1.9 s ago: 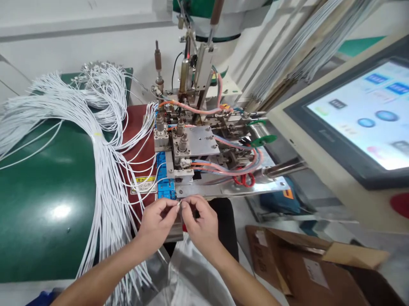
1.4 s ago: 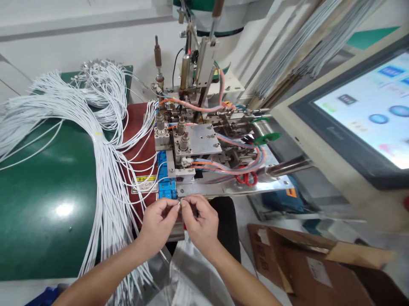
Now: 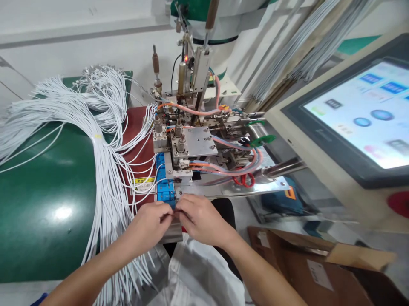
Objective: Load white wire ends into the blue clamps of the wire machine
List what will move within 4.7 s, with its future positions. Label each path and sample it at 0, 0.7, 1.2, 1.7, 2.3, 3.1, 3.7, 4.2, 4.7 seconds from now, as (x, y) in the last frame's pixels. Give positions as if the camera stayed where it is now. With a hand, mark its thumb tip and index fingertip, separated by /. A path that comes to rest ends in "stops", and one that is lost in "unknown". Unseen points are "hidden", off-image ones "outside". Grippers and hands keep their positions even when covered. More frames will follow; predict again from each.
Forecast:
white wire: (174, 211) (173, 204) (170, 198) (169, 197) (169, 197) (163, 180) stops
white wire: hidden hidden hidden hidden hidden (143, 230) (177, 206) (176, 201) (173, 203)
left hand: (170, 215)/(173, 222) (174, 208)/(174, 199) (161, 202)/(166, 203) (160, 197)/(165, 201) (158, 201)/(165, 201) (144, 242)/(135, 250) (174, 208)/(182, 197) (170, 203)/(176, 202) (172, 204)/(176, 206)
right hand: (180, 211)/(177, 218) (178, 202)/(178, 207) (181, 196)/(179, 201) (181, 195)/(180, 201) (178, 190)/(182, 202) (192, 189)/(193, 202) (183, 205)/(179, 208) (186, 199)/(181, 201) (176, 204)/(177, 206)

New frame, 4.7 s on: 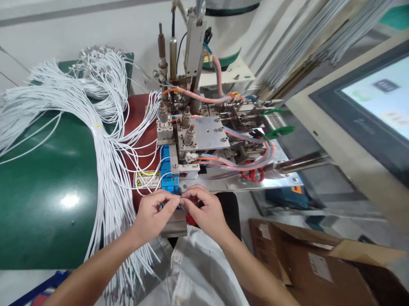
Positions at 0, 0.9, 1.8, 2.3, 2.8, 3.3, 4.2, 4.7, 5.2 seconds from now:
white wire: (178, 199) (177, 196) (177, 204) (176, 196) (174, 194) stops
left hand: (177, 200)/(181, 202) (174, 197)/(178, 199) (175, 206)/(180, 211) (174, 200)/(176, 192) (167, 198)/(171, 197) (164, 192)/(169, 194) (163, 194)/(169, 195) (158, 198)/(177, 191) (159, 197)/(176, 191)
right hand: (182, 199)/(182, 201) (182, 195)/(181, 197) (182, 202)/(180, 207) (184, 195)/(182, 197) (187, 191)/(185, 197) (186, 191)/(184, 195) (189, 180)/(188, 190) (183, 185)/(187, 198) (184, 185)/(185, 197)

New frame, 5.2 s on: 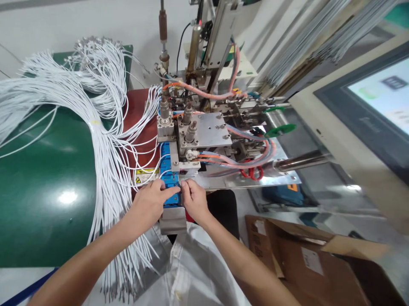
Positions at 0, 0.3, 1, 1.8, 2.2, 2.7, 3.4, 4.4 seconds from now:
white wire: (174, 189) (175, 188) (167, 171) stops
white wire: hidden hidden (187, 218) (181, 204) (180, 197) (180, 197) (179, 200) (174, 192)
left hand: (159, 194)/(175, 189) (159, 195)/(174, 186) (161, 214)/(164, 214) (180, 206)/(182, 218) (180, 198)/(181, 204) (180, 198)/(183, 201) (175, 201)/(178, 205) (166, 196)/(173, 189)
right hand: (184, 183)/(184, 195) (191, 178)/(189, 188) (204, 190)/(192, 199) (188, 201)/(183, 206) (189, 196)/(185, 196) (186, 195)/(186, 201) (186, 197)/(185, 207) (187, 190)/(185, 194)

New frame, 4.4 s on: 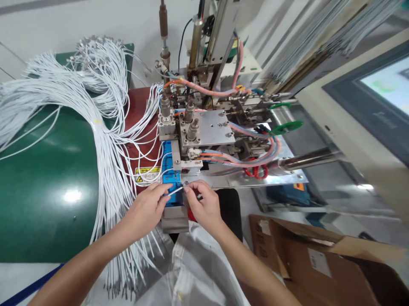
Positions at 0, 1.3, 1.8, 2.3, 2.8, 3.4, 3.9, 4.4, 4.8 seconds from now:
white wire: (176, 190) (174, 187) (168, 170) stops
white wire: hidden hidden (155, 222) (188, 203) (184, 198) (182, 195) (182, 202) (180, 195) (179, 193)
left hand: (168, 195)/(174, 188) (161, 192)/(168, 193) (154, 233)/(151, 238) (181, 207)/(186, 196) (182, 200)/(187, 199) (178, 198)/(181, 199) (178, 203)/(185, 206) (176, 197)/(178, 199) (173, 198)/(176, 191)
right hand: (189, 188)/(186, 193) (185, 181)/(189, 194) (209, 178)/(202, 190) (200, 199)/(196, 199) (191, 198)/(188, 200) (188, 196)/(185, 199) (187, 201)/(187, 207) (187, 195)/(185, 197) (187, 192)/(185, 196)

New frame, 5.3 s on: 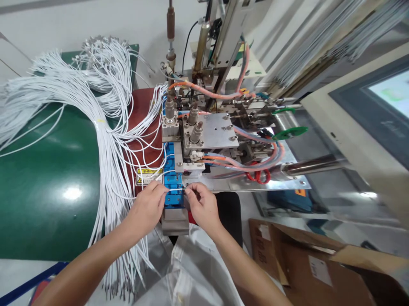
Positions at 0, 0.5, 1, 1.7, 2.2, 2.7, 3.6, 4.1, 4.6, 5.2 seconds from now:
white wire: (176, 190) (177, 189) (175, 189) (170, 172) stops
white wire: hidden hidden hidden (149, 222) (191, 207) (189, 202) (184, 200) (183, 198) (182, 208) (180, 199)
left hand: (163, 193)/(169, 194) (163, 193)/(170, 195) (162, 197)/(171, 195) (147, 231)/(151, 228) (183, 211)/(184, 212) (184, 207)/(191, 204) (179, 202)/(184, 206) (181, 201)/(184, 202) (179, 207)/(184, 214) (179, 202)/(181, 193)

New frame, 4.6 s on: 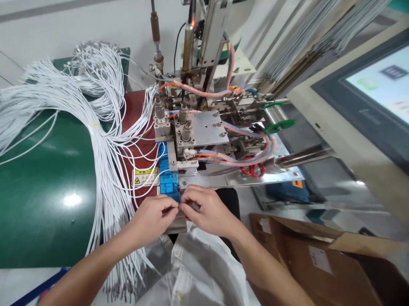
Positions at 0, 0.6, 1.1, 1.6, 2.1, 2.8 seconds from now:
white wire: (178, 206) (176, 197) (173, 190) stops
left hand: (175, 206)/(180, 212) (175, 200)/(177, 192) (162, 194)/(169, 193) (161, 189)/(167, 191) (161, 189)/(167, 192) (161, 193)/(165, 193)
right hand: (183, 202)/(183, 208) (183, 195)/(182, 200) (183, 188)/(182, 193) (183, 186)/(183, 192) (183, 186)/(184, 193) (183, 181)/(186, 192)

